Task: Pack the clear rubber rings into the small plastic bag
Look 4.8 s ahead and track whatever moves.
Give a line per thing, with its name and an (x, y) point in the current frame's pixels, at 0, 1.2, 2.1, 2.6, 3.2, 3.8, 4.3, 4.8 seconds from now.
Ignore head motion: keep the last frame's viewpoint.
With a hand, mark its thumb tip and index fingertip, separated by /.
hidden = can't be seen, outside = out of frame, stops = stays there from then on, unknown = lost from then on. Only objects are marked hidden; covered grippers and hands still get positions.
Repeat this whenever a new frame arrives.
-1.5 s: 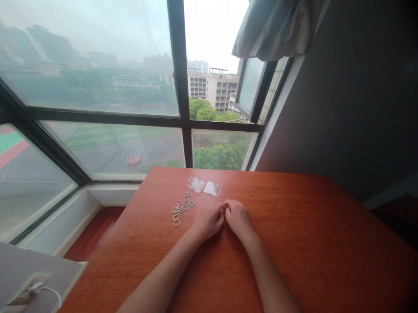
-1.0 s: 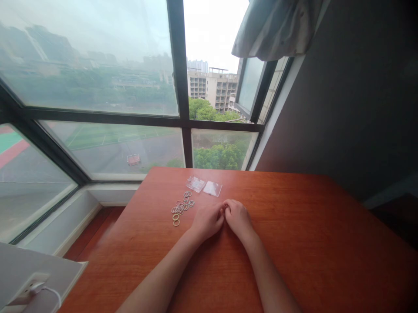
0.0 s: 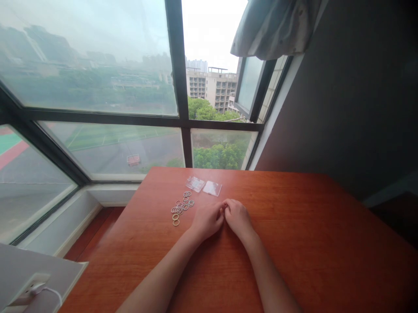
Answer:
pile of pale rubber rings: (182, 207) (182, 207) (182, 207) (182, 207) (182, 207) (196, 214) (208, 220) (208, 220)
left hand: (222, 213)/(227, 208) (222, 213)/(227, 209) (222, 213)/(226, 209) (222, 213)/(226, 208) (184, 187)/(183, 190) (216, 207)/(218, 210) (202, 195)/(206, 185) (199, 197)/(200, 198)
right hand: (228, 208)/(223, 209) (229, 208)/(223, 210) (229, 208)/(223, 209) (228, 208)/(223, 209) (228, 207)/(223, 208) (229, 206)/(223, 207) (229, 204)/(223, 200) (225, 205)/(220, 199)

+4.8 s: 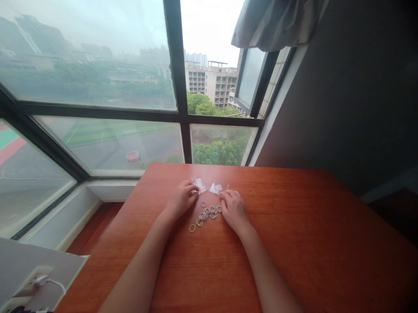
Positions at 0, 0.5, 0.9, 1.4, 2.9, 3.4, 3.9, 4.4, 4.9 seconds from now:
small clear plastic box: (199, 185) (212, 195) stops
clear plastic lid with white label: (217, 189) (225, 193) stops
pile of pale rubber rings: (208, 215) (208, 215) (208, 215) (208, 215) (216, 218) stops
left hand: (198, 193)/(199, 193) (209, 204)/(209, 206) (208, 202)/(212, 201) (194, 231)/(194, 223) (212, 210)/(213, 212) (210, 210)/(212, 211) (209, 214)/(209, 219) (208, 212)/(209, 217) (210, 212)/(214, 216)
right hand: (224, 201)/(219, 195) (228, 201)/(223, 200) (227, 200)/(221, 194) (238, 198)/(235, 191) (223, 210)/(221, 213) (226, 210)/(222, 210) stops

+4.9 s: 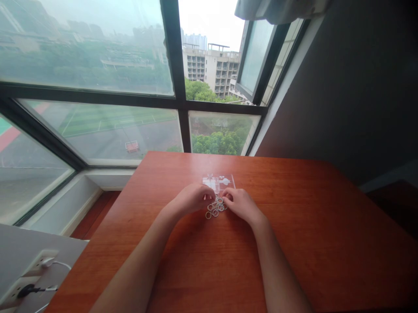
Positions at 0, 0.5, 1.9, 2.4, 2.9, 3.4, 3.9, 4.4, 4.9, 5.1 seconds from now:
left hand: (208, 201)/(212, 205) (205, 182)/(207, 182) (203, 179)/(204, 179) (203, 180)/(205, 180) (216, 189)/(218, 190) (210, 181)/(211, 181) (206, 174)/(206, 175) (206, 177)/(206, 178) stops
right hand: (225, 198)/(223, 200) (225, 198)/(221, 199) (221, 200)/(218, 201) (215, 203)/(214, 202) (219, 189)/(218, 190) (221, 189)/(219, 190) (221, 189)/(220, 190) (227, 184)/(225, 185) (217, 197)/(215, 198) (212, 201)/(211, 201)

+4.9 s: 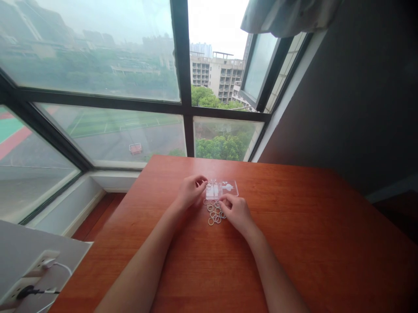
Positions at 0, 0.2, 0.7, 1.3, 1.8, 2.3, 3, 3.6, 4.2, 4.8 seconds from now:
left hand: (207, 183)/(207, 184) (207, 184)/(208, 185) (208, 184)/(209, 185) (223, 192)/(223, 193) (209, 183)/(209, 184) (207, 183)/(209, 182) (208, 184)/(210, 184) stops
right hand: (220, 203)/(218, 204) (215, 207)/(214, 207) (213, 206)/(214, 208) (228, 192)/(227, 194) (227, 192)/(227, 194) (221, 204)/(220, 205) (220, 217)/(218, 218) (221, 207)/(219, 209) (222, 207)/(221, 210) (221, 215)/(220, 216)

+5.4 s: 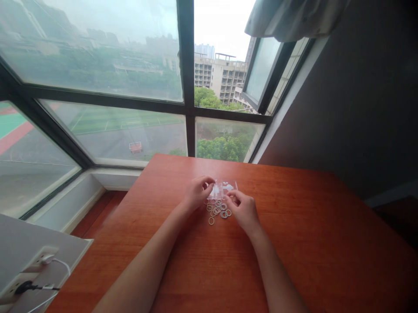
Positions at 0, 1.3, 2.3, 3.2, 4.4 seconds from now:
left hand: (213, 185)/(215, 185) (208, 181)/(209, 183) (208, 182)/(209, 183) (224, 187)/(225, 188) (207, 178)/(206, 181)
right hand: (227, 197)/(226, 200) (230, 195)/(227, 193) (220, 213)/(218, 213) (237, 190)/(235, 189) (232, 192)/(230, 192)

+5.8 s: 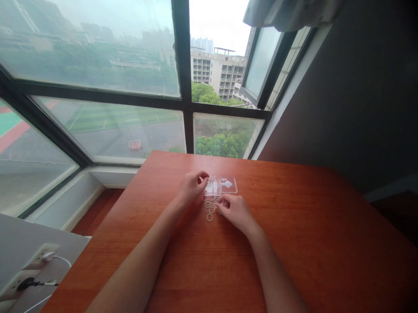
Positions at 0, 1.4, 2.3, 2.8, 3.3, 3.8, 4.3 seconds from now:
left hand: (207, 180)/(209, 180) (221, 190)/(221, 192) (207, 179)/(207, 179) stops
right hand: (218, 204)/(218, 207) (226, 192)/(226, 194) (226, 193)/(226, 197) (223, 198)/(222, 199) (219, 203)/(218, 201) (219, 203)/(219, 204) (220, 204)/(219, 205)

